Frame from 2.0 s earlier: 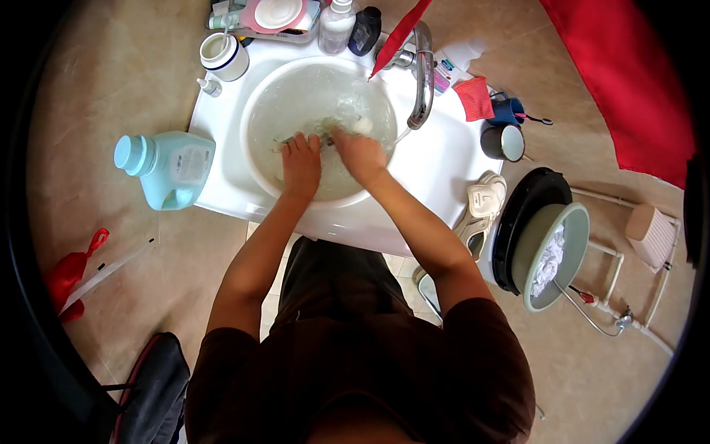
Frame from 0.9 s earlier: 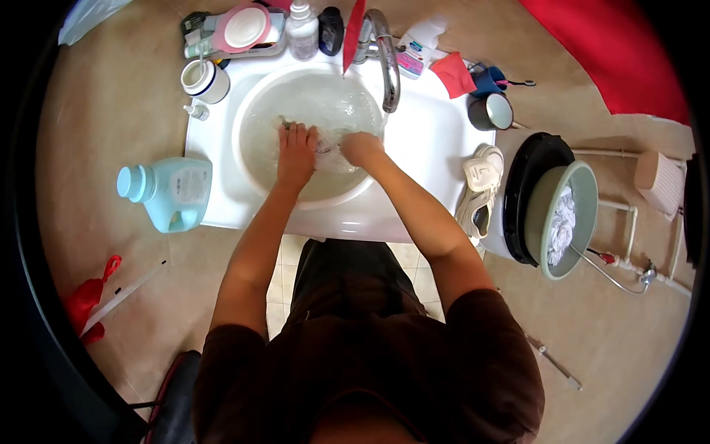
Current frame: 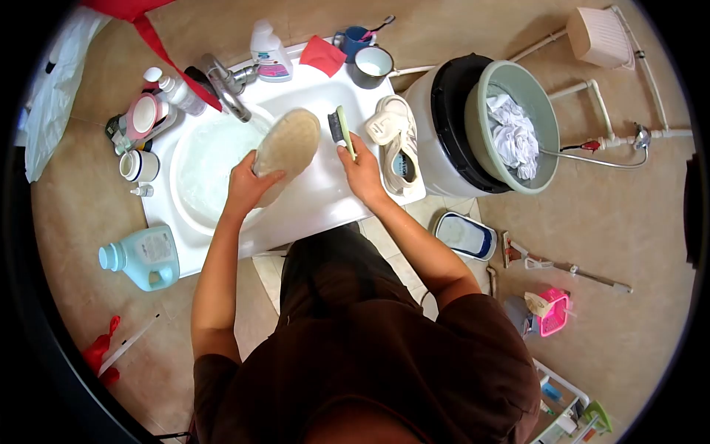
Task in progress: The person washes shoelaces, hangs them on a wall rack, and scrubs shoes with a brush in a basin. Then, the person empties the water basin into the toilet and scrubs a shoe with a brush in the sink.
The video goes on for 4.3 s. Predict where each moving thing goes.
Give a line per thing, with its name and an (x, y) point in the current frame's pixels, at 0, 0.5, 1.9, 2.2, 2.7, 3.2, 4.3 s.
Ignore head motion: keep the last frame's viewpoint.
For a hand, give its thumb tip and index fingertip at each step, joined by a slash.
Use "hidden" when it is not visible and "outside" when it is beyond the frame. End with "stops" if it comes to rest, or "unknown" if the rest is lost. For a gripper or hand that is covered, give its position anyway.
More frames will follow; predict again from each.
white plastic basin: (225, 170) (225, 170) (225, 170) (225, 170) (225, 170) (225, 170) (224, 186)
cream sneaker: (284, 153) (333, 162) (335, 156) stops
green scrub brush: (342, 131) (402, 167) (395, 135) (333, 148) (346, 137) (364, 133) (375, 148)
left hand: (283, 173)/(269, 159) (354, 164)/(339, 155) (272, 119)/(276, 117) (268, 105)/(265, 104) (251, 91)/(260, 71) (241, 113)/(242, 95) (170, 182)/(171, 185)
right hand: (341, 148)/(345, 135) (414, 184)/(418, 169) (412, 155)/(407, 138) (350, 151)/(348, 136) (357, 143)/(359, 142) (320, 143)/(325, 130) (282, 196)/(288, 194)

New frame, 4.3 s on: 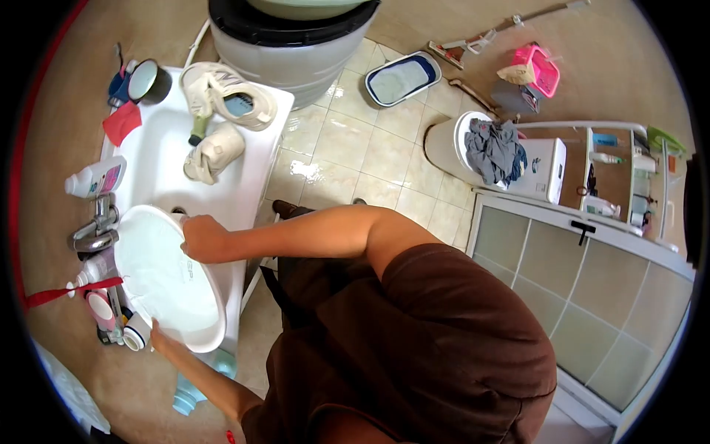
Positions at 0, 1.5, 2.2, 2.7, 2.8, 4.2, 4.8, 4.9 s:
white plastic basin: (169, 280) (505, 203) (534, 201) (557, 182) stops
frosted glass door: (577, 300) (577, 300) (577, 300) (577, 300) (577, 300) (574, 284) (526, 343) (526, 343)
left hand: (154, 317)/(159, 316) (490, 156)/(484, 160) (531, 161)/(527, 166) (556, 144)/(552, 147) (561, 144)/(558, 147) stops
right hand: (186, 245)/(191, 236) (512, 236)/(508, 239) (533, 231)/(530, 232) (557, 213)/(553, 215) (560, 211)/(557, 212) (580, 233)/(581, 235) (580, 223)/(587, 223) (581, 208)/(587, 209)

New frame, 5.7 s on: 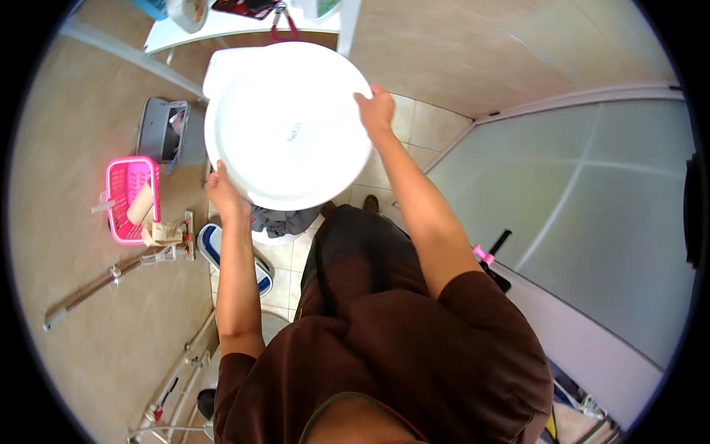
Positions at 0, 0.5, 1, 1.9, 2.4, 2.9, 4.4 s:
white plastic basin: (291, 127) (385, 166) (443, 147) (447, 122) (443, 128) (436, 98) (454, 149)
left hand: (219, 163)/(228, 169) (320, 194)/(329, 200) (394, 166)/(401, 171) (399, 132)/(395, 138) (389, 147)/(390, 148) (382, 115)/(371, 104) (423, 167)/(408, 156)
right hand: (355, 96)/(363, 92) (446, 154)/(448, 153) (488, 124)/(491, 123) (500, 119)/(499, 118) (484, 94)/(486, 99) (495, 98)/(495, 99) (504, 136)/(501, 135)

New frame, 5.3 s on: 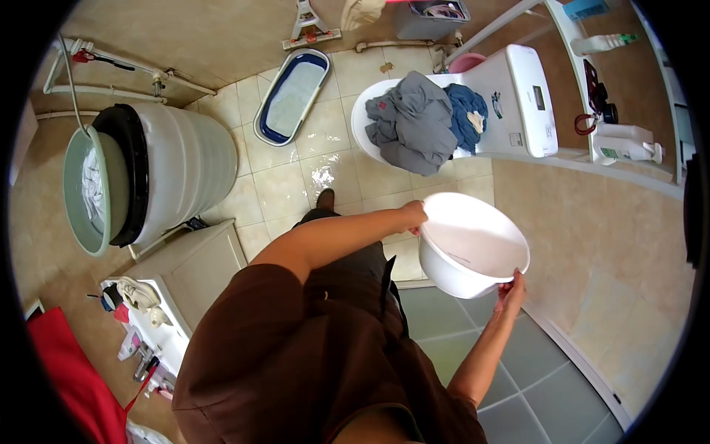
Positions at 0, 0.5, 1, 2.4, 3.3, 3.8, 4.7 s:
white plastic basin: (473, 244) (353, 159) (311, 152) (302, 148) (282, 155) (276, 122) (216, 151)
frosted glass door: (516, 372) (516, 372) (516, 372) (516, 372) (516, 372) (486, 368) (523, 412)
blue and white mop bucket: (293, 97) (293, 97) (293, 97) (273, 143) (207, 235) stops
left hand: (425, 220)/(430, 215) (292, 157)/(292, 148) (267, 160)/(261, 152) (257, 195)/(257, 196) (238, 176)/(242, 175) (233, 140)/(234, 141) (187, 192)/(188, 190)
right hand: (517, 269)/(514, 273) (381, 208)/(382, 202) (336, 177)/(338, 180) (316, 169)/(319, 170) (318, 183)/(316, 184) (415, 338)/(416, 353) (350, 211)/(358, 204)

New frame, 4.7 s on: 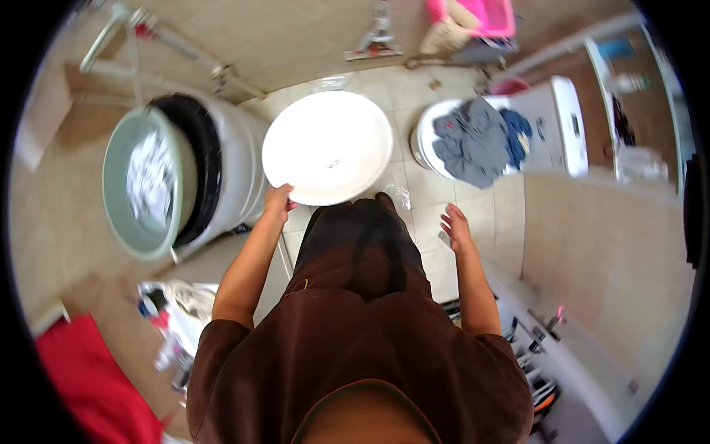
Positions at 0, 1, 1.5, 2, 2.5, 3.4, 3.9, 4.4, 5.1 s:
white plastic basin: (327, 148) (249, 349) (248, 414) (234, 413) (220, 401) (217, 391) (208, 426) (212, 415) (223, 371)
cream sneaker: hidden (209, 332) (209, 332) (209, 332) (209, 332) (209, 332) (209, 332) (210, 340) (194, 375)
chrome faucet handle: hidden (181, 362) (181, 362) (176, 365) (175, 358) (175, 375) (175, 385) stops
left hand: (292, 185)/(288, 184) (264, 387)/(262, 384) (263, 439)/(261, 436) (251, 435)/(252, 434) (239, 423)/(240, 423) (236, 421)/(234, 419) (223, 427)/(223, 429) (226, 423)/(222, 423) (245, 392)/(249, 396)
right hand: (448, 208)/(448, 204) (272, 307)/(270, 292) (247, 384)/(246, 372) (183, 367)/(177, 369) (181, 359)/(177, 359) (177, 349)/(177, 347) (230, 357)/(224, 353) (218, 330)/(210, 327) (196, 363)/(193, 362)

